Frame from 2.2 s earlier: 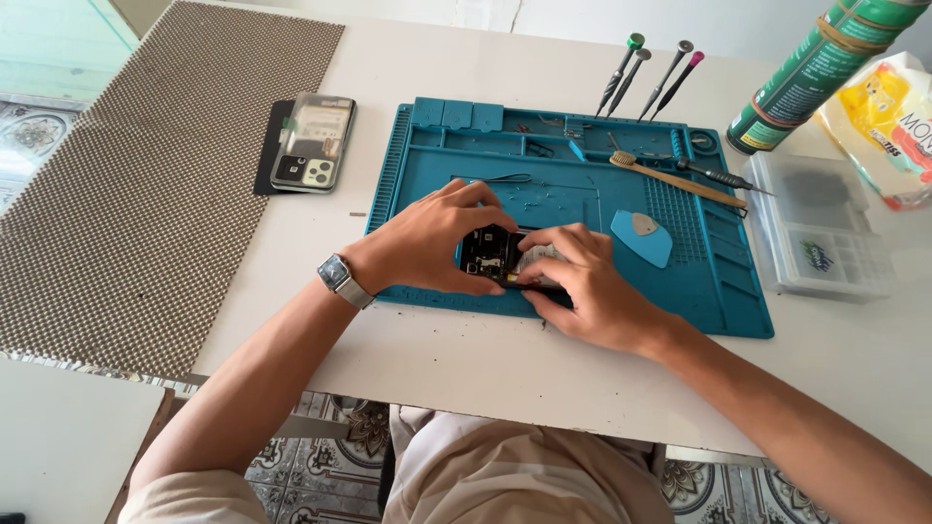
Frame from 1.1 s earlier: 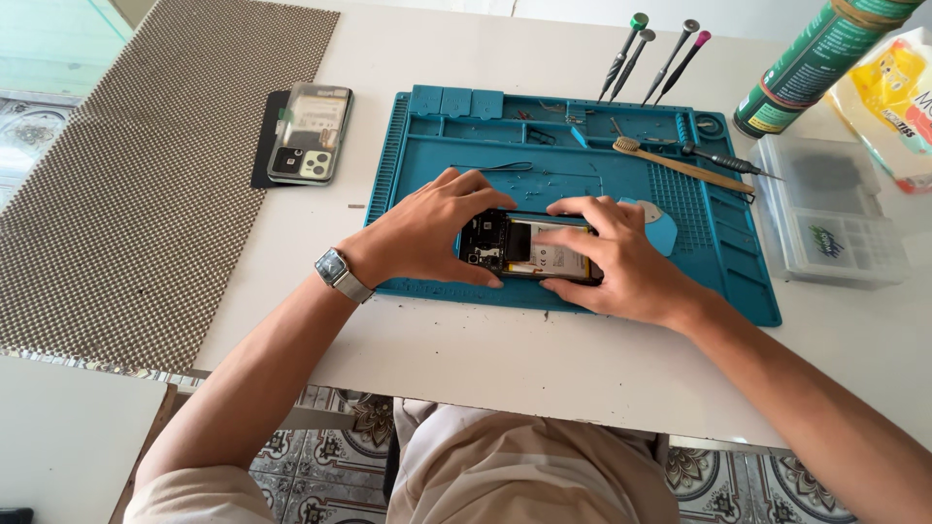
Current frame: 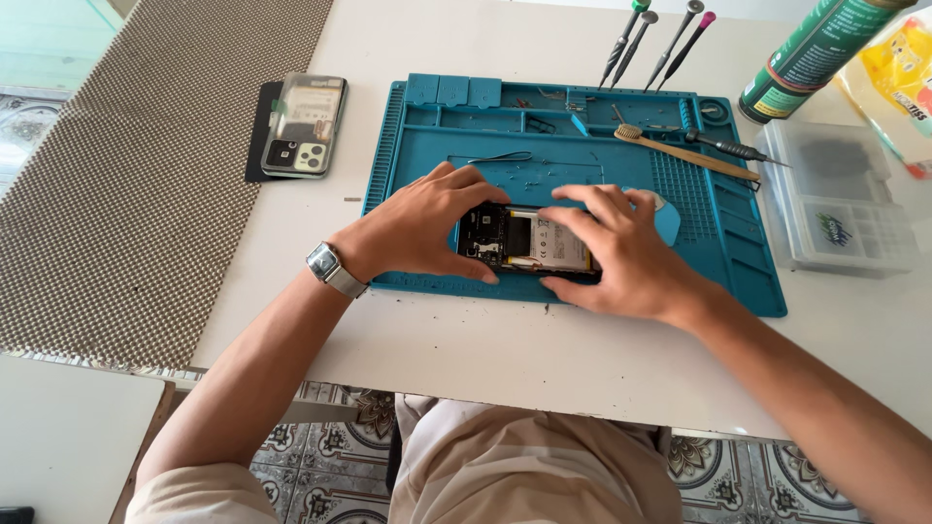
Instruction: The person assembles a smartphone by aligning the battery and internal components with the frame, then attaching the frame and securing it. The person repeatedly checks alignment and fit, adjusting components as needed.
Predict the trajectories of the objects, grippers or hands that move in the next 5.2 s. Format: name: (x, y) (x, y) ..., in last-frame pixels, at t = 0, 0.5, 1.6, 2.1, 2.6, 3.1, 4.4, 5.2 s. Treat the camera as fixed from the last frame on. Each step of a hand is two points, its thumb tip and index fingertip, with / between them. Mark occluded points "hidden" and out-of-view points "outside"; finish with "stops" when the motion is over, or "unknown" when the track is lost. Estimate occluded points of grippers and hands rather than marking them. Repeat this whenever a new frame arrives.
left hand: (487, 287)/(501, 201) (490, 282)/(500, 200) (488, 287)/(497, 218) (489, 274)/(500, 208) (489, 273)/(497, 211) (495, 269)/(505, 192) (496, 267)/(491, 194) (491, 276)/(500, 197)
right hand: (551, 290)/(545, 221) (552, 287)/(536, 235) (545, 290)/(544, 218) (535, 304)/(529, 278) (529, 301)/(526, 276) (535, 288)/(522, 267) (568, 282)/(560, 209) (569, 282)/(559, 200)

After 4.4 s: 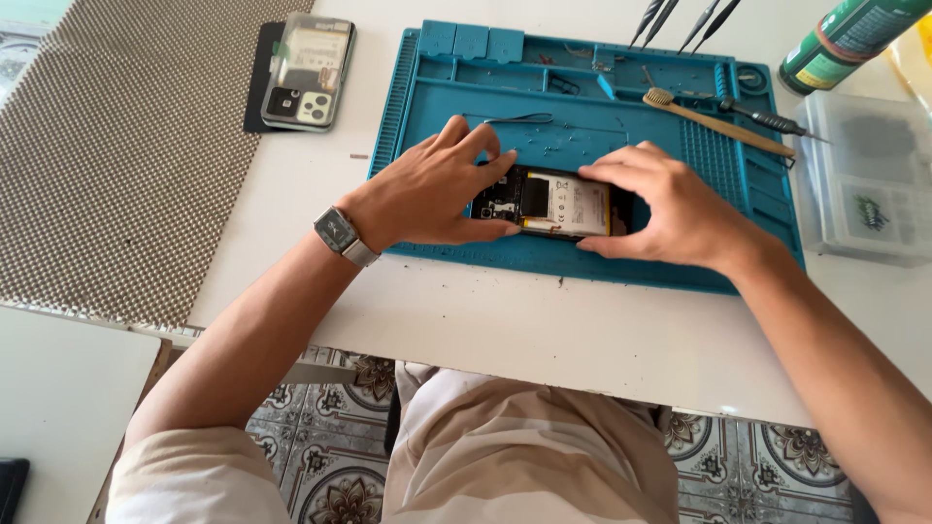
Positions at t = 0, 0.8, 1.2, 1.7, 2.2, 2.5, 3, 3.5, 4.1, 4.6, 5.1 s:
black smartphone with exposed battery: (548, 201) (556, 196) (559, 179) (569, 164) (575, 164) (568, 170) (563, 181) (561, 192) (559, 197) (564, 185) (575, 192)
left hand: (510, 234)/(508, 156) (505, 244)/(518, 159) (507, 200)/(516, 144) (508, 154)/(522, 134) (507, 143)/(513, 155) (484, 130)/(503, 167) (484, 128)/(509, 157) (509, 162)/(513, 162) (532, 186)/(538, 171) (517, 237)/(531, 106) (533, 182)/(526, 167)
right hand: (585, 253)/(581, 174) (586, 253)/(581, 164) (601, 209)/(603, 144) (637, 163)/(620, 147) (647, 152)/(639, 178) (646, 150)/(636, 184) (647, 151)/(635, 180) (622, 187)/(622, 175) (592, 209)/(596, 195) (588, 239)/(595, 142) (596, 214)/(595, 184)

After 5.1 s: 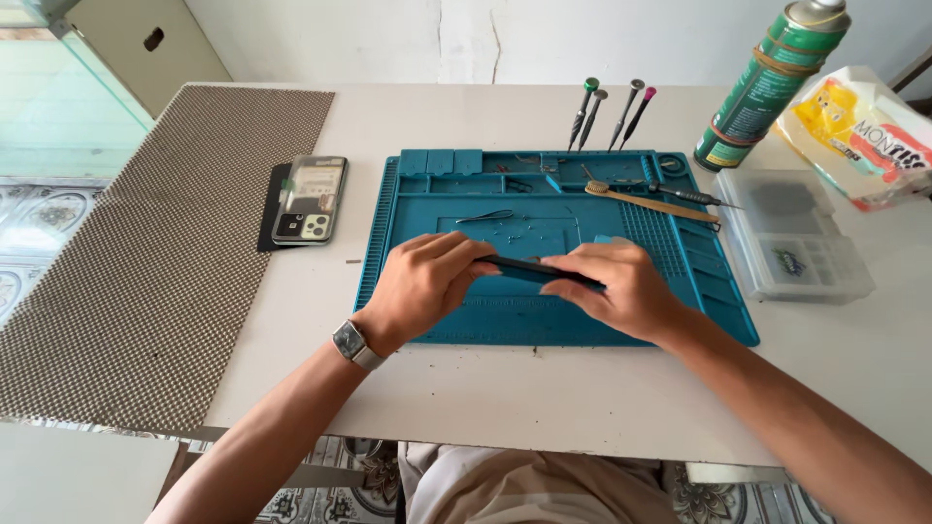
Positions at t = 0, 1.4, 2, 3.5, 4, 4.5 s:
black smartphone with exposed battery: (530, 271) (532, 254) (534, 246) (525, 262) (532, 285) (517, 277)
left hand: (493, 266)/(487, 255) (472, 236)/(473, 230) (484, 289)/(475, 214) (500, 269)/(494, 252) (496, 325)/(502, 243) (480, 316)/(484, 238)
right hand: (552, 286)/(548, 262) (589, 255)/(623, 271) (567, 284)/(584, 208) (549, 273)/(549, 262) (553, 270)/(553, 258) (650, 189)/(654, 189)

